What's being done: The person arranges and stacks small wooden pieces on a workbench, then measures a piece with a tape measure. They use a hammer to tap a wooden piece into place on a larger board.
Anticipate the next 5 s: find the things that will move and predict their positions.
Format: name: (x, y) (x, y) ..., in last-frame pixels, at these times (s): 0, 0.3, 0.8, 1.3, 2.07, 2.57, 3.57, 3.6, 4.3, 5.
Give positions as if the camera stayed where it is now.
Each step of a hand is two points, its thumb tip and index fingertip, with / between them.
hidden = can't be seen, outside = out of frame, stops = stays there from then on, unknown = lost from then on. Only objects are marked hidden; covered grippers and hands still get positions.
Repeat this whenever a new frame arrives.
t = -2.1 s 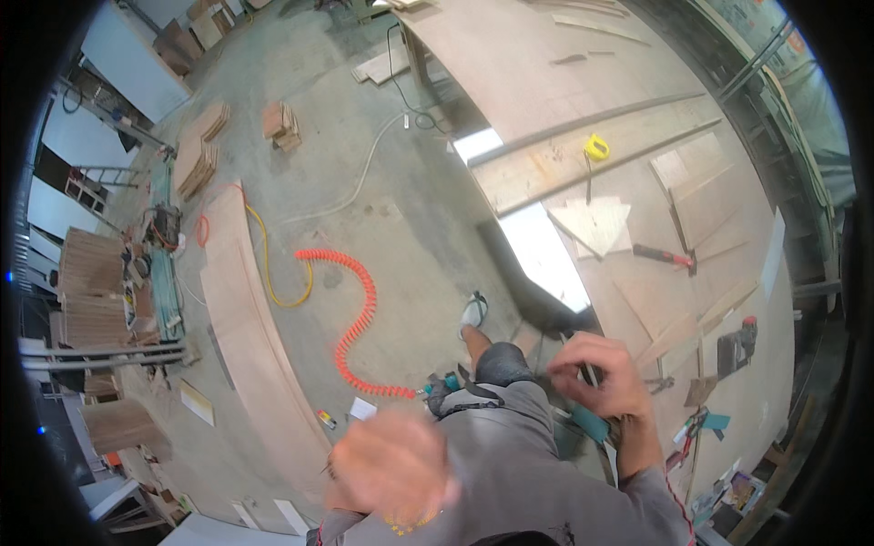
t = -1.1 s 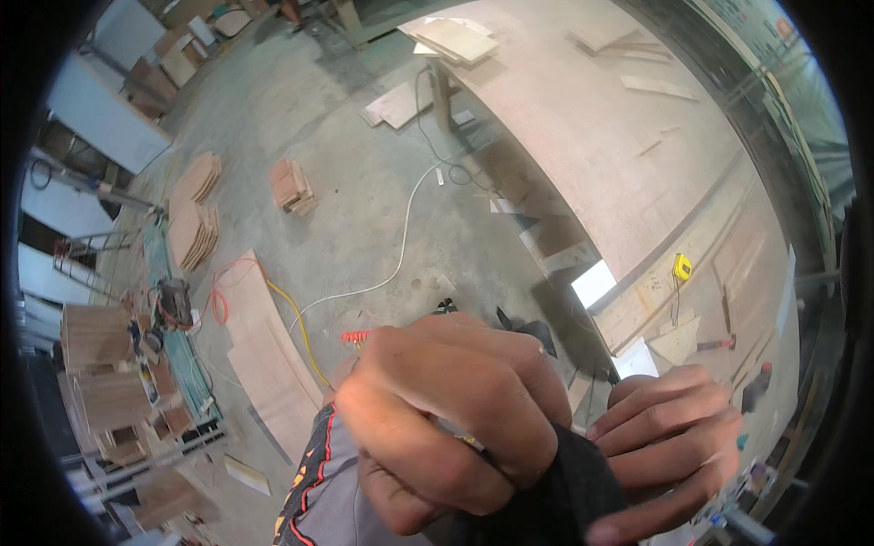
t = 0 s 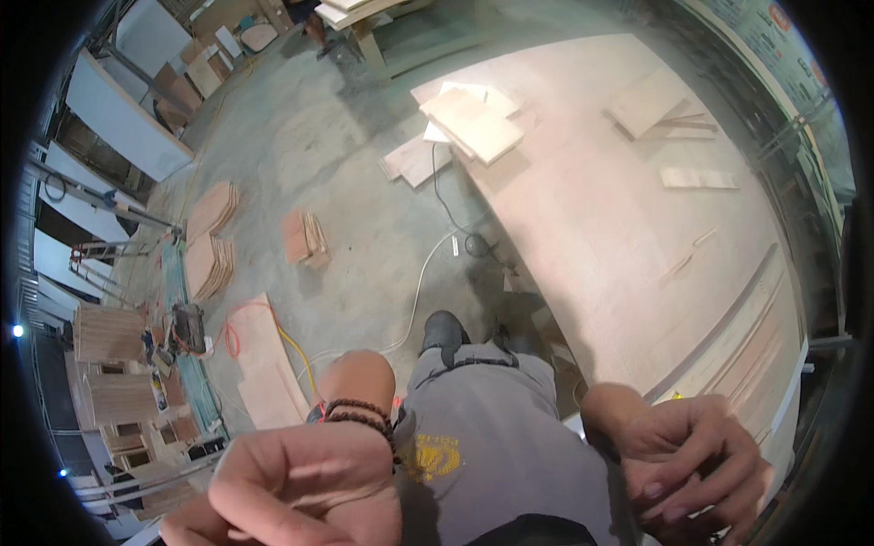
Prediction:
stack of small plywood panels: (472, 123) (472, 123) (472, 123) (470, 116) (467, 106) (474, 98) (472, 84) (473, 84) (485, 88) (476, 115)
right hand: outside (555, 220)/(567, 201) (503, 141)/(527, 128) (483, 135)/(509, 143) (467, 132)/(491, 134) (466, 131)/(493, 136) (451, 115)/(477, 104) (451, 114)/(477, 104) (476, 123)/(503, 120) (594, 291)/(588, 299)

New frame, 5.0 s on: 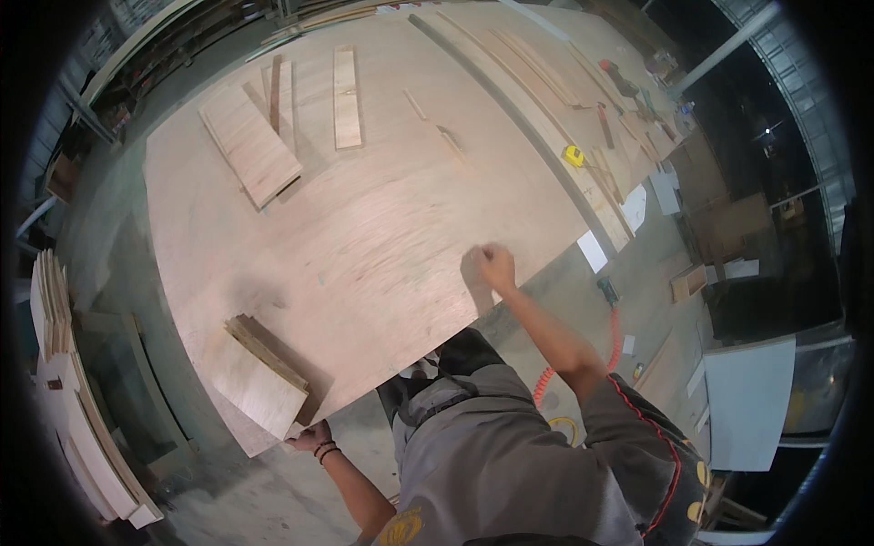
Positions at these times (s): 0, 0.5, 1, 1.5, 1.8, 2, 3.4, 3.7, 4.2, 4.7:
thin wood offcut sticks: (434, 127) (434, 127) (404, 99) (445, 269) (562, 363) (530, 358) hidden hidden hidden hidden
plywood board: (533, 66) (533, 66) (533, 66) (533, 66) (533, 66) (533, 66) (533, 66) (549, 67) (517, 182) (491, 237)
left hand: (279, 432)/(285, 413) (290, 435)/(295, 405) (291, 445)/(296, 433) (284, 427)/(290, 407) (283, 420)/(286, 398) (282, 420)/(285, 397) (457, 400)/(457, 410) (453, 379)/(445, 386) (439, 286)/(424, 280) (432, 297)/(411, 307)
right hand: (477, 249)/(481, 254) (457, 180)/(463, 178) (408, 112)/(411, 111) (463, 288)/(463, 278) (557, 374)/(565, 372) (526, 360)/(535, 368) (581, 101)/(578, 108) (584, 86)/(584, 88) (594, 168)/(584, 168) (556, 211)/(557, 194)

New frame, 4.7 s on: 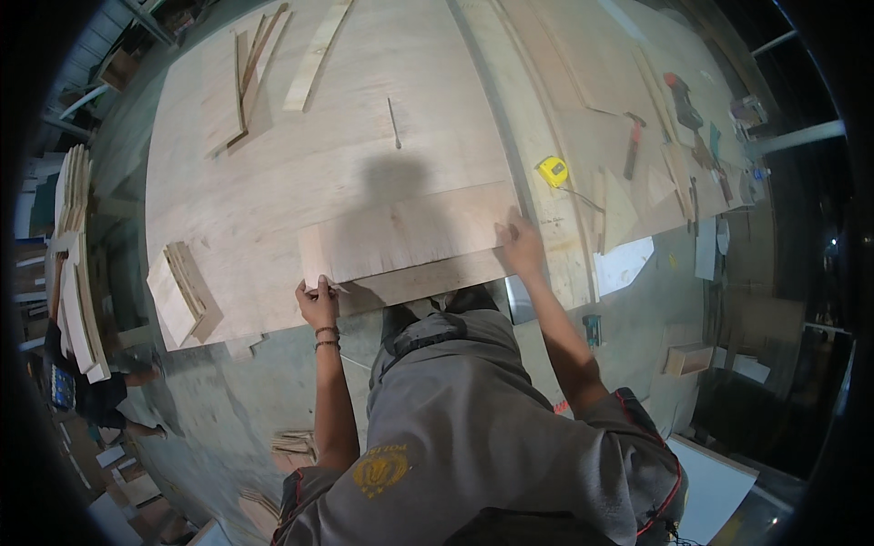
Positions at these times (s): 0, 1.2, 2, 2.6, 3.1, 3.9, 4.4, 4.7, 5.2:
plywood board: (410, 235) (402, 182) (396, 144) (391, 130) (434, 97) (416, 50) (338, 233) (352, 253) (434, 224)
short cut plywood panel: hidden hidden hidden hidden (339, 120) (351, 219) (274, 250) (177, 295) (169, 304)
left hand: (323, 277)/(307, 279) (338, 228)/(336, 196) (330, 193)/(333, 159) (326, 183)/(334, 124) (319, 174)/(320, 118) (360, 278)/(338, 229) (271, 269)/(270, 256) (183, 343)/(181, 337) (189, 333)/(187, 343)
right hand: (497, 231)/(512, 210) (460, 201)/(461, 164) (454, 166)/(453, 130) (449, 149)/(448, 113) (443, 124)/(442, 92) (440, 61)/(421, 27) (336, 272)/(305, 226) (350, 293)/(323, 245) (439, 263)/(419, 224)

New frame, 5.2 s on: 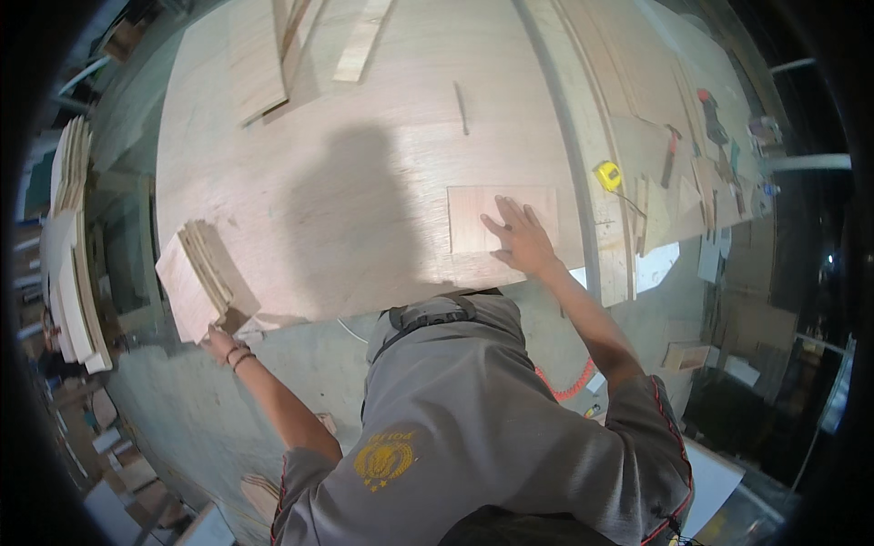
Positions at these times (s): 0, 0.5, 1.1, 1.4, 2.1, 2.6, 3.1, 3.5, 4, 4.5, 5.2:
plywood board: (503, 218) (523, 176) (522, 156) (520, 150) (508, 115) (499, 94) (481, 35) (451, 8) (245, 247) (183, 304) (182, 315)
small wood block: hidden hidden hidden hidden (263, 251) (267, 253) (281, 277) (312, 225) hidden hidden hidden
left hand: (208, 323)/(204, 333) (219, 314)/(208, 332) (217, 297)/(204, 313) (223, 286)/(206, 301) (271, 245)/(251, 245) (272, 247)/(255, 248) (288, 272)/(267, 272) (327, 232)/(304, 224) (253, 281)/(260, 266) (210, 281)/(214, 272) (288, 325)/(293, 326)
right hand: (499, 256)/(484, 216) (523, 212)/(508, 179) (519, 195)/(511, 157) (518, 188)/(511, 151) (511, 155)/(502, 118) (505, 130)/(497, 97) (500, 68)/(480, 38) (485, 42)/(466, 9) (316, 271)/(286, 231) (474, 199)/(472, 183) (635, 109)/(632, 123)

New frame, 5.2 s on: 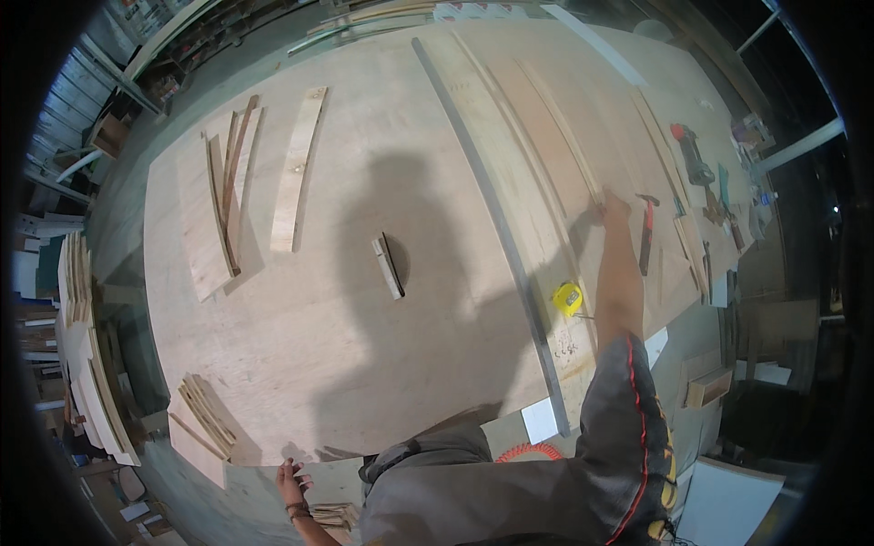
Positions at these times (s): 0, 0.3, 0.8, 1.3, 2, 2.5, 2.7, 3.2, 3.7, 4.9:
second plywood board: (560, 132) (575, 145) (494, 269) (427, 369) (429, 358) (421, 316) (417, 303) (416, 283) (407, 266) (421, 170)
left hand: (286, 461)/(291, 459) (296, 462)/(301, 461) (282, 413)/(297, 392) (327, 403)/(317, 386) (363, 406)/(338, 382) (360, 374)/(355, 347) (355, 362)/(351, 334) (348, 344)/(344, 315) (341, 326)/(337, 296) (325, 310)/(314, 251)
right hand: (604, 181)/(604, 196) (623, 189)/(621, 190) (624, 337)/(610, 320) (529, 364)/(521, 357) (494, 372)/(497, 339) (487, 333)/(487, 298) (482, 320)/(483, 284) unknown

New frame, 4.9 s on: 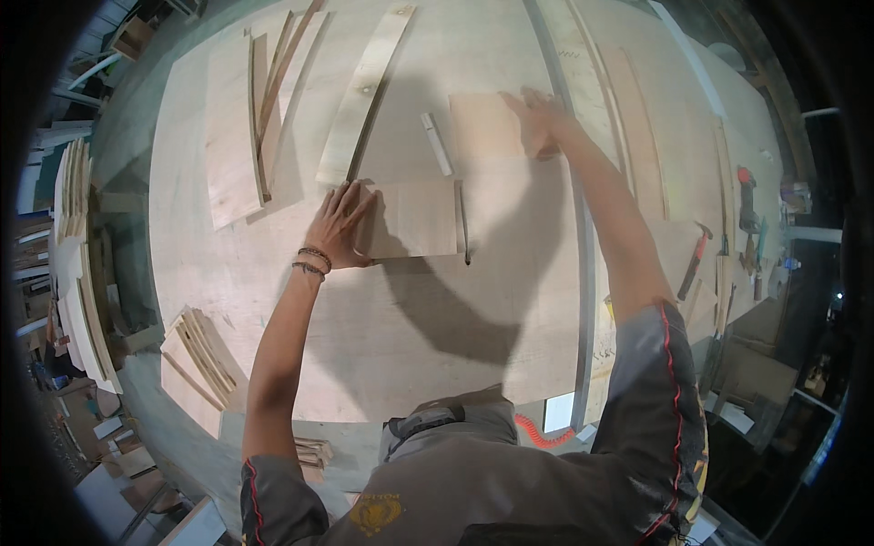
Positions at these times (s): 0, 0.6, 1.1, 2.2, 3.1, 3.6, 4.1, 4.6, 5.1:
second plywood board: (501, 126) (434, 225) (294, 337) (449, 360) (533, 356) (547, 348) (548, 342) (538, 310) (526, 277)
short cut plywood panel: (404, 218) (351, 329) (226, 387) (199, 358) (188, 369) (205, 395) stops
small wood block: hidden hidden hidden hidden hidden hidden (303, 356) (332, 348) (335, 352)
left hand: (369, 258)/(372, 190) (337, 361)/(310, 310) (196, 406)/(198, 394) (171, 351)/(178, 363) (194, 339)/(164, 346) (249, 342)/(216, 338) (316, 352)/(285, 340) (342, 349)/(317, 338) (345, 354)/(324, 342)
right hand: (543, 147)/(511, 94) (506, 285)/(476, 189) (329, 365)/(293, 310) (401, 395)/(381, 357) (486, 387)/(495, 353) (512, 377)/(520, 343) (513, 372)/(525, 335) (521, 337)/(533, 298) (526, 306)/(535, 264)

